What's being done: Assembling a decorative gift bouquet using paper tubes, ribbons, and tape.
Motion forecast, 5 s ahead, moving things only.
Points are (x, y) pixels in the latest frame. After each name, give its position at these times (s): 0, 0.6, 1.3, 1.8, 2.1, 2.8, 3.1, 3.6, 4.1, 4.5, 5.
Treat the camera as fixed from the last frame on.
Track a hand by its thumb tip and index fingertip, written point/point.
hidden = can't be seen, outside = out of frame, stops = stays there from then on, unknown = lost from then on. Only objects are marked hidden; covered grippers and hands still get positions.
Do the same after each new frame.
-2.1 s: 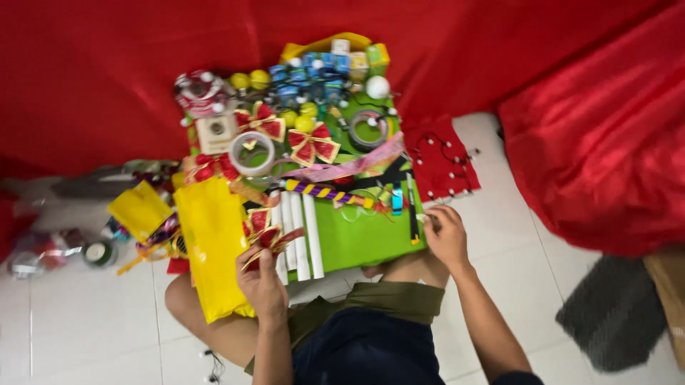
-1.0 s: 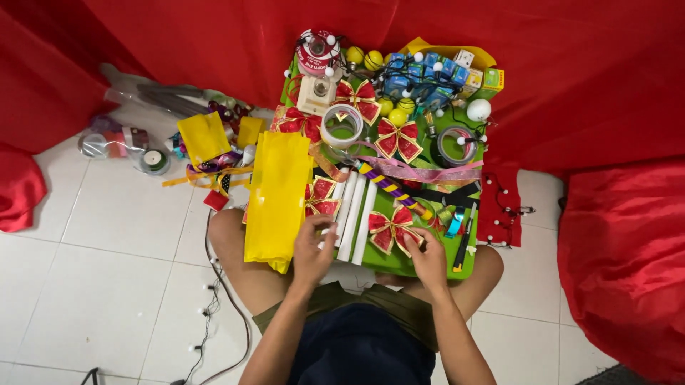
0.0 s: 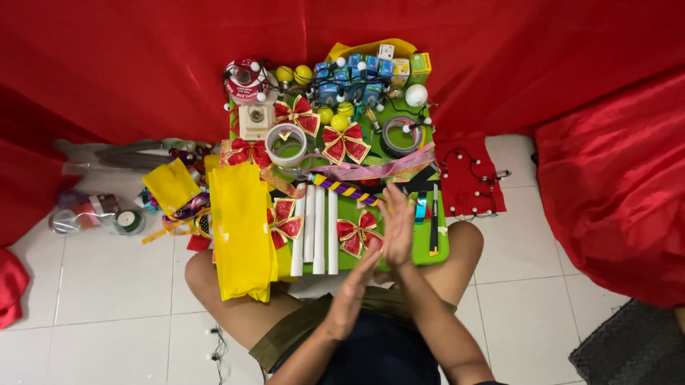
yellow tape roll: (286, 150) (286, 150) (286, 150) (286, 150) (286, 150) (286, 150) (286, 149) (281, 141) (268, 200) (256, 244) (261, 256)
white tape roll: (286, 143) (286, 143) (286, 143) (286, 143) (286, 143) (286, 143) (286, 142) (287, 129) (282, 188) (287, 184) (280, 139)
left hand: (348, 287)/(380, 253) (320, 258)/(326, 255) (276, 258)/(281, 253) (290, 252)/(294, 246) (294, 247)/(297, 243) (265, 256)/(268, 252) (266, 256)/(268, 251) (268, 251)/(272, 247) (264, 239)/(264, 214) (262, 259)/(257, 244) (269, 275)/(270, 261)
right hand: (413, 209)/(392, 185) (323, 167)/(315, 155) (306, 159)/(293, 151) (351, 192)/(353, 188) (336, 192)/(334, 185) (310, 155)/(299, 158) (309, 155)/(298, 156) (301, 152)/(299, 139) (305, 208)/(296, 193) (309, 205)/(300, 188) (299, 155)/(292, 149)

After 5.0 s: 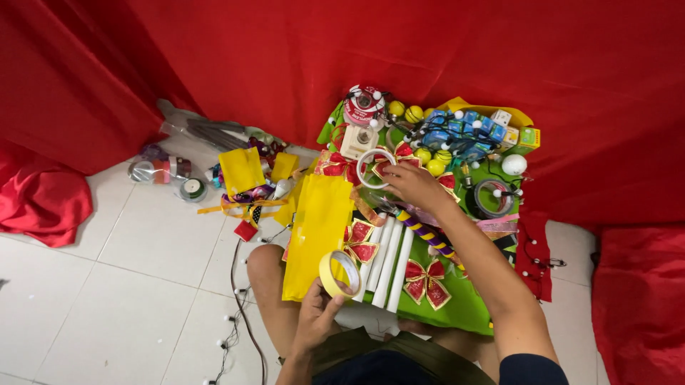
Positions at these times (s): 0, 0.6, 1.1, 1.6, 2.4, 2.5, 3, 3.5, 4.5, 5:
yellow tape roll: (339, 275) (347, 271) (401, 295) (434, 302) (432, 281) (431, 281) (439, 278) (437, 280) (430, 285) (440, 321)
left hand: (342, 295)/(342, 282) (349, 293)/(352, 281) (405, 322)/(403, 305) (422, 311)/(424, 287) (413, 297)/(413, 284) (426, 300)/(424, 289) (432, 286)/(430, 284) (429, 288)/(428, 285) (411, 284)/(416, 281) (416, 319)/(422, 290)
right hand: (386, 188)/(382, 180) (395, 186)/(388, 175) (415, 282)/(406, 270) (445, 316)/(453, 298) (424, 304)/(433, 291) (424, 301)/(432, 291) (425, 300)/(431, 288) (425, 301)/(431, 288) (428, 306)/(431, 290) (449, 340)/(450, 315)

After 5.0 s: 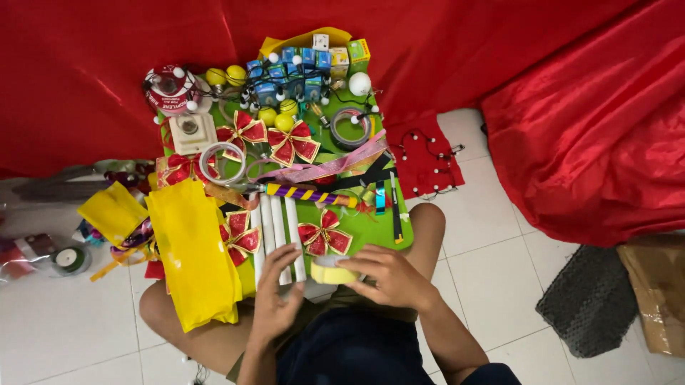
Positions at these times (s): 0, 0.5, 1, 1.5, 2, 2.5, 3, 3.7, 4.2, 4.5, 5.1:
yellow tape roll: (335, 269) (312, 273) (297, 264) (284, 251) (254, 234) (255, 237) (257, 238) (257, 241) (263, 236) (265, 232) (271, 231)
black utility knife: (396, 211) (396, 211) (395, 206) (391, 209) (329, 245) (304, 259) (308, 257) (303, 261) (311, 255) stops
left hand: (304, 284)/(301, 252) (316, 298)/(313, 291) (310, 287)/(308, 282) (297, 276)/(292, 256) (237, 261)/(270, 247) (238, 271)/(274, 254) (264, 262)/(275, 258) (237, 279)/(275, 256) (271, 257)/(278, 260) (272, 255)/(280, 255) (276, 255)/(287, 261)
right hand: (347, 283)/(337, 262) (391, 232)/(406, 225) (397, 230)/(404, 220) (412, 234)/(407, 219) (347, 267)/(333, 255) (328, 262)/(321, 252) (325, 261)/(316, 250) (325, 264)/(317, 253) (327, 260)/(317, 248) stops

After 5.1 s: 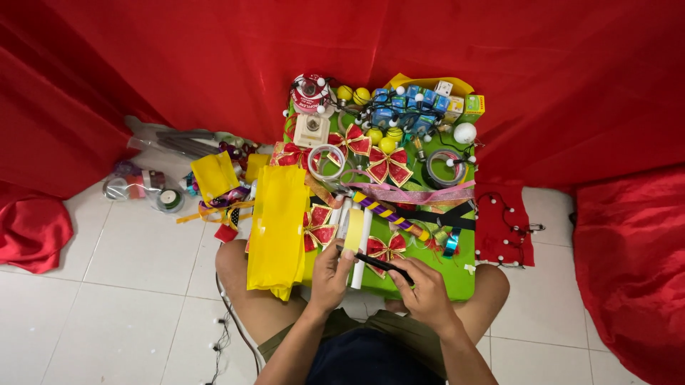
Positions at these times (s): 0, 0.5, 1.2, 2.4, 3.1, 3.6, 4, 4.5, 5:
yellow tape roll: (353, 230) (353, 229) (307, 239) (345, 251) (385, 291) (347, 234) (342, 230) stops
black utility knife: (377, 262) (375, 262) (536, 263) (462, 257) (459, 265) stops
left hand: (351, 251)/(356, 261) (352, 250)/(365, 245) (302, 259)/(314, 249) (343, 274)/(359, 271) (355, 279)/(373, 268) (287, 263)/(300, 254) (307, 264)/(312, 257) (363, 275)/(362, 265) (388, 285)/(383, 273)
right hand: (391, 274)/(388, 262) (389, 276)/(387, 262) (522, 278)/(516, 277) (457, 267)/(467, 263) (395, 278)/(392, 260) (358, 226)/(362, 221) (358, 234)/(360, 227) (378, 281)/(372, 274) (389, 281)/(384, 280)

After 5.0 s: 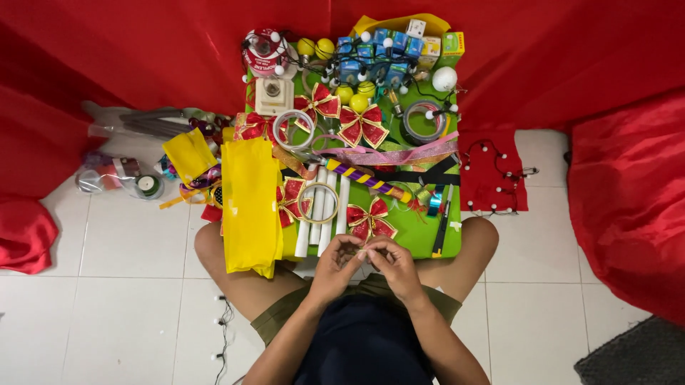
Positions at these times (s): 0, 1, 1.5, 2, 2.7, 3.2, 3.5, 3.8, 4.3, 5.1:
red bow with gold trim: (370, 220) (376, 225) (367, 223) (365, 226) (364, 227) (365, 225) (365, 224) (367, 227) (380, 231) (368, 222)
left hand: (367, 255)/(362, 242) (364, 227)/(376, 213) (358, 232)/(365, 210) (353, 233)/(362, 214) (353, 234)/(362, 218) (354, 233)/(364, 218) (355, 234)/(364, 219) (358, 237)/(366, 219) (362, 249)/(359, 224) (358, 232)/(355, 221)
right hand: (369, 250)/(364, 249) (396, 245)/(395, 236) (387, 235)/(390, 222) (377, 232)/(379, 221) (375, 235)/(377, 222) (369, 233)/(378, 220) (369, 232)/(379, 221) (371, 233)/(381, 223) (383, 236)/(393, 226) (378, 232)/(388, 225)

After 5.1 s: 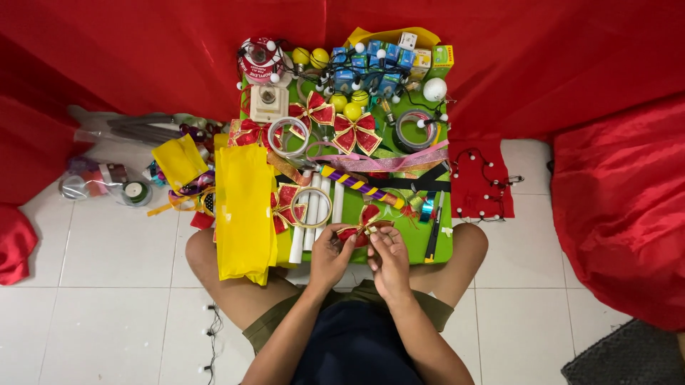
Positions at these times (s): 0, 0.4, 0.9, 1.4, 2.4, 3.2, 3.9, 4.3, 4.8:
red bow with gold trim: (362, 228) (365, 229) (397, 223) (428, 195) (417, 163) (430, 198) (446, 190) (445, 190) (441, 186)
purple and yellow striped tube: (362, 187) (362, 187) (362, 187) (362, 187) (362, 187) (362, 187) (362, 187) (365, 187) (364, 205)
left hand: (354, 237)/(350, 227) (358, 240)/(354, 229) (364, 261)/(351, 241) (343, 229)/(347, 218) (435, 297)/(392, 250) (341, 217)/(339, 206) (364, 185)/(346, 190) (362, 183)/(351, 187) (361, 202)/(360, 191)
right hand: (373, 237)/(382, 231) (374, 237)/(385, 233) (400, 233)/(411, 229) (435, 203)/(447, 202) (419, 170)/(429, 173) (440, 206)/(447, 207) (465, 202)/(465, 203) (464, 203)/(463, 202) (467, 211)/(462, 198)

